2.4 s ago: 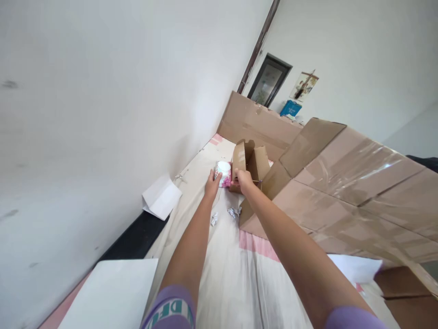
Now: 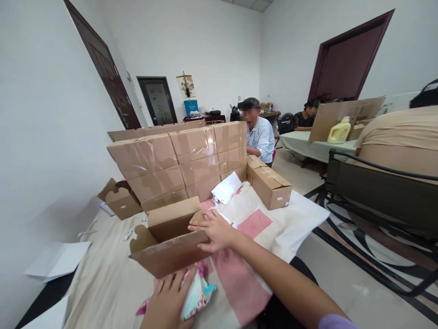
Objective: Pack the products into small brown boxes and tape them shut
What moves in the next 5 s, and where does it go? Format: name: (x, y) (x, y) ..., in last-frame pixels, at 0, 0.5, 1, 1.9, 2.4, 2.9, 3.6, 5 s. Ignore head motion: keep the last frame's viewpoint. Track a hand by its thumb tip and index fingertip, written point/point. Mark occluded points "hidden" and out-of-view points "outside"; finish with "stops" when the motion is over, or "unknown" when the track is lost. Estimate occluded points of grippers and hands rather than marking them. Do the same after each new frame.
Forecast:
pink and teal wet wipes pack: (186, 294) (186, 294) (134, 299) hidden hidden hidden hidden hidden
long brown cardboard box: (171, 241) (169, 242) (179, 237) (185, 260) (172, 265) (171, 275) (178, 270) (174, 273)
white tape dispenser: (227, 219) (227, 219) (227, 219) (227, 219) (227, 219) (227, 219) (227, 219) (221, 227)
left hand: (187, 311)/(196, 268) (186, 309)/(194, 273) (133, 286)/(108, 248) (201, 245)/(205, 233) (153, 289)/(142, 256) (135, 283)/(126, 259) (167, 292)/(161, 267) (163, 302)/(157, 270)
right hand: (197, 249)/(188, 228) (195, 257)/(180, 238) (205, 246)/(204, 247) (213, 245)/(209, 228) (200, 262)/(200, 256) (198, 256)/(201, 218) (202, 247)/(193, 243) (227, 232)/(219, 216)

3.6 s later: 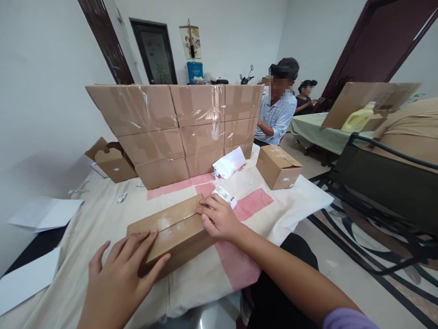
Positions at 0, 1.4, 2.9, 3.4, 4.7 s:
long brown cardboard box: (174, 236) (170, 238) (172, 234) (163, 212) (163, 212)
left hand: (162, 255)/(157, 231) (158, 264)/(152, 234) (162, 256)/(153, 231) (226, 239)/(228, 219) (234, 196)/(219, 183)
right hand: (201, 217)/(192, 212) (227, 206)/(220, 189) (234, 217)/(231, 220) (232, 181)/(233, 186) (225, 187)/(226, 180)

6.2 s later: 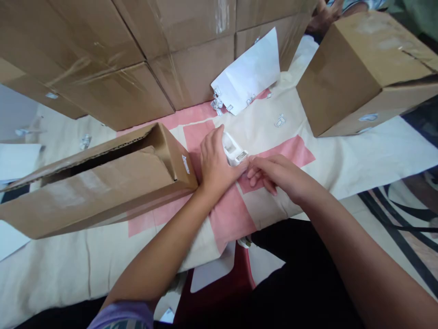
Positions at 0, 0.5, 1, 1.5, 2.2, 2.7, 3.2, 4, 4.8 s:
white tape dispenser: (233, 150) (235, 150) (235, 151) (237, 151) (237, 152) (238, 153) (238, 152) (240, 153) (243, 151)
strip of clear tape: hidden hidden (260, 170) (251, 171) (257, 168) (252, 172) (258, 168) (264, 170) (252, 175)
left hand: (250, 156)/(226, 125) (247, 158)/(227, 126) (250, 158)/(228, 127) (251, 162)/(230, 126) (251, 164)/(230, 126) (251, 164)/(233, 126) (252, 165)/(233, 126) (252, 165)/(232, 126) (251, 169)/(229, 124)
right hand: (245, 160)/(249, 178) (243, 179)/(249, 190) (258, 176)/(270, 184) (250, 178)/(261, 184) (257, 175)/(275, 188) (254, 178)/(269, 181) (264, 179)/(278, 185) (262, 179)/(274, 188) (259, 185)/(269, 191)

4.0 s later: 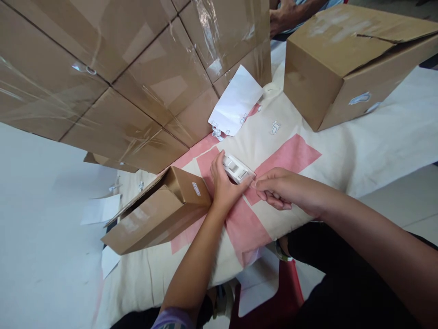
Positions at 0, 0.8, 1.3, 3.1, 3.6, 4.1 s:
white tape dispenser: (237, 170) (236, 170) (239, 168) (229, 147) stops
left hand: (253, 177)/(225, 151) (249, 182)/(222, 150) (246, 175)/(222, 151) (253, 147)/(239, 148) (250, 151)/(239, 148) (251, 153)/(241, 146)
right hand: (255, 190)/(265, 197) (263, 195)/(272, 199) (264, 195)/(270, 200) (252, 193)/(261, 200) (252, 194)/(259, 200) unknown

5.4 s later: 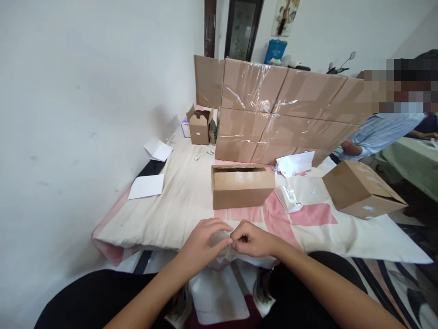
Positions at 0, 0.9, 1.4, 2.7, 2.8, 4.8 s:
strip of clear tape: (229, 239) (229, 173) (229, 174) (248, 183) stops
white label sheet: (295, 164) (295, 164) (295, 164) (295, 164) (295, 164) (284, 169)
left hand: (231, 238)/(231, 227) (217, 181)/(221, 169) (214, 167)/(224, 158) (222, 175)/(218, 168) (221, 176)/(217, 167) unknown
right hand: (234, 246)/(249, 246) (247, 181)/(243, 174) (247, 182)/(243, 174) (246, 184)/(241, 176) (258, 179)/(250, 175) (286, 176)/(279, 177)

